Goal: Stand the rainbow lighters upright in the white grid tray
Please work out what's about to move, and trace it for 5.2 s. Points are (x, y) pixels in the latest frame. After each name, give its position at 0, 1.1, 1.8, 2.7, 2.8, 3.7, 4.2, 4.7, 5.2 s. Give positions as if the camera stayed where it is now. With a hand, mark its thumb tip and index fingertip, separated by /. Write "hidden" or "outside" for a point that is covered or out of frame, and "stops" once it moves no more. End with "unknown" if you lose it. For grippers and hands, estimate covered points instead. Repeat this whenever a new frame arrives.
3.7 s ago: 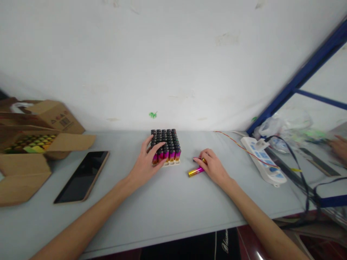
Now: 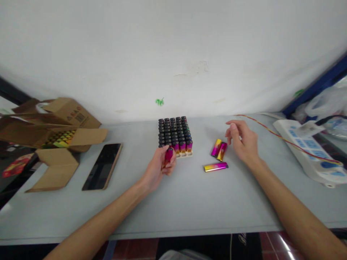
pink and gold lighter: (169, 156) (163, 151) (164, 152) hidden hidden hidden hidden hidden hidden
pink and gold lighter: (216, 147) (216, 147) (221, 144) (186, 153) (182, 153) (169, 164) (164, 155) (167, 150) (168, 150)
left hand: (171, 146)/(171, 162) (162, 154)/(165, 149) (164, 156)/(170, 148) (187, 158)/(186, 148) (183, 154)/(185, 151) (173, 153)/(171, 170) (166, 145)/(172, 153) (172, 152)/(174, 147) (171, 151)/(172, 146)
right hand: (232, 126)/(226, 125) (221, 135)/(223, 136) (219, 139)/(222, 142) (197, 150)/(195, 155) (193, 154)/(191, 159) (207, 138)/(201, 142) (216, 137)/(214, 140) (220, 173)/(219, 165) (216, 167)/(215, 164)

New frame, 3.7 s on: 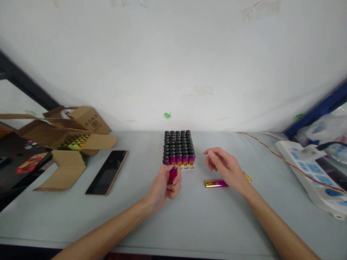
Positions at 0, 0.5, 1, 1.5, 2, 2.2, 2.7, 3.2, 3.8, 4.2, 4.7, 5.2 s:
pink and gold lighter: (172, 175) (169, 166) (171, 162) (172, 161) (173, 161) (175, 162) hidden hidden hidden hidden hidden hidden
pink and gold lighter: (216, 183) (216, 183) (219, 183) (215, 179) (214, 171) (213, 165) (198, 173) (188, 176) (177, 171) (177, 170) (176, 162) (178, 162)
pink and gold lighter: (246, 176) (246, 176) (246, 176) (246, 176) (246, 176) (246, 176) (246, 176) (246, 176) (246, 176) (246, 176) (246, 176) (240, 165)
left hand: (177, 165)/(173, 182) (172, 156)/(177, 165) (176, 164)/(178, 159) (175, 162)/(176, 157) (175, 163)/(179, 157) (175, 164)/(177, 156) (197, 177)/(189, 176) (194, 177)/(189, 176) (187, 168)/(175, 181) (187, 169)/(175, 180) (179, 161)/(177, 167) (179, 161)/(181, 157)
right hand: (210, 154)/(204, 156) (219, 152)/(216, 155) (221, 190)/(220, 182) (217, 183)/(217, 180) (215, 174)/(214, 171) (214, 171)/(214, 166) (202, 179)/(199, 167) (213, 157)/(210, 152) (219, 152)/(215, 152) (218, 154)/(214, 154) (231, 166)/(233, 161) (226, 164)/(226, 163)

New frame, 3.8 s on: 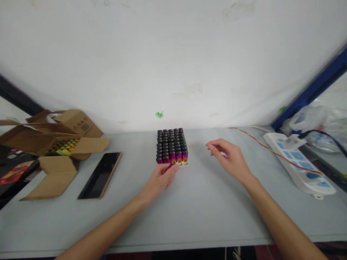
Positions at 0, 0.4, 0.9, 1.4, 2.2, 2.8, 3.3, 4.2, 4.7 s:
pink and gold lighter: (170, 168) (170, 167) (168, 159) (169, 158) (172, 159) (174, 158) hidden hidden hidden
pink and gold lighter: (225, 155) (225, 155) (225, 155) (226, 157) (225, 155) (221, 152) (193, 167) (168, 167) (171, 168)
left hand: (180, 164)/(169, 179) (180, 165)/(169, 177) (170, 157)/(169, 164) (171, 157)/(172, 154) (173, 161)/(174, 158) (173, 162)/(180, 154) (194, 177)/(189, 170) (179, 164)/(171, 179) (181, 165)/(173, 177)
right hand: (209, 147)/(207, 148) (209, 148)/(206, 150) (223, 160)/(225, 155) (218, 159)/(218, 158) (217, 157)/(216, 155) (213, 155)/(213, 152) (192, 169)/(192, 161) (201, 152)/(198, 154) (200, 154)/(197, 155)

